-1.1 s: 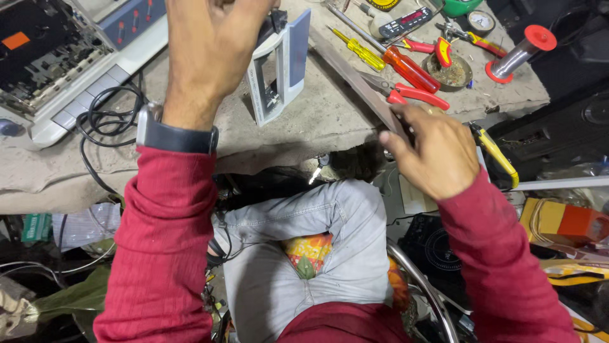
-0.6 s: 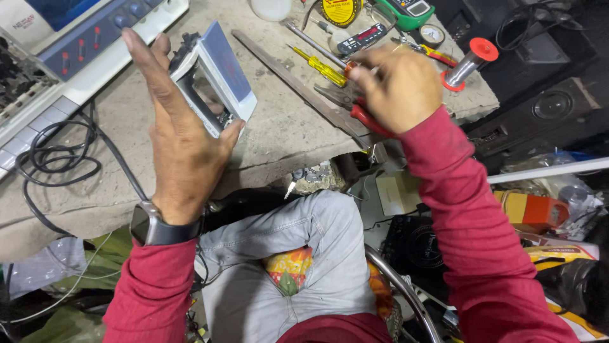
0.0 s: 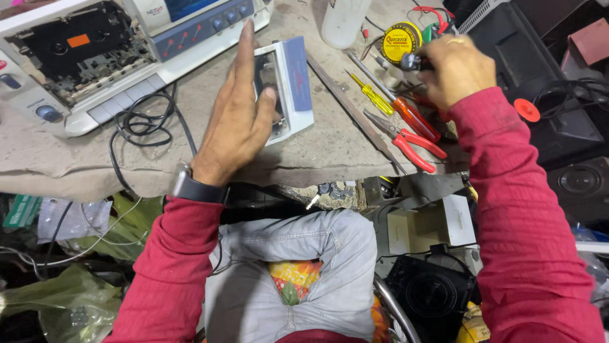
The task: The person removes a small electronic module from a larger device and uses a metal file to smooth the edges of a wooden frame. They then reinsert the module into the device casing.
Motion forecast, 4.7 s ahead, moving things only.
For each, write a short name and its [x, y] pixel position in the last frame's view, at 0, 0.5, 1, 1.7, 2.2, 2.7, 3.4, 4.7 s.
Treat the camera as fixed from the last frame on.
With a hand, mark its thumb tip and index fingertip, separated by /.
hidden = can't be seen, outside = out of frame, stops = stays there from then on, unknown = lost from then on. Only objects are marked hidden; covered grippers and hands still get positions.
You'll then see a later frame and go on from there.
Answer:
white and blue cassette door frame: [284, 91] [303, 105] [299, 107] [317, 91] [316, 93] [316, 93] hidden [283, 105]
long flat metal file: [352, 110] hidden hidden hidden hidden hidden hidden [344, 98]
small black electronic module with green circuit board: [416, 63] [288, 129] [279, 108] [304, 113] [308, 119] [312, 120] [315, 121] [405, 88]
left hand: [267, 92]/[240, 24] [300, 74]/[304, 36] [301, 76]/[313, 45] [306, 89]/[320, 53] stops
right hand: [426, 78]/[427, 57] [328, 123]/[347, 71] [311, 118]/[334, 67] [319, 120]/[344, 90] [320, 120]/[343, 91] [321, 121]/[343, 89] [319, 121]/[345, 89] [365, 135]/[379, 128]

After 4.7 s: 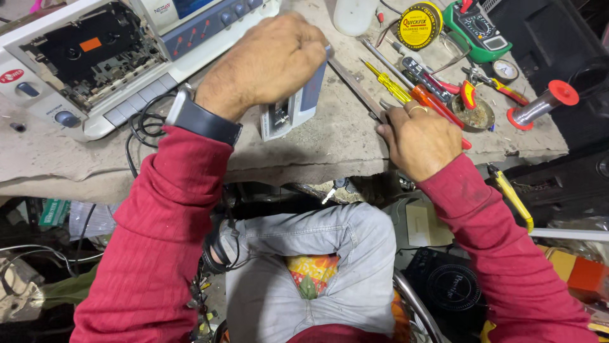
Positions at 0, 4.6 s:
right hand: [380, 129]/[395, 122] [387, 182]/[397, 182]

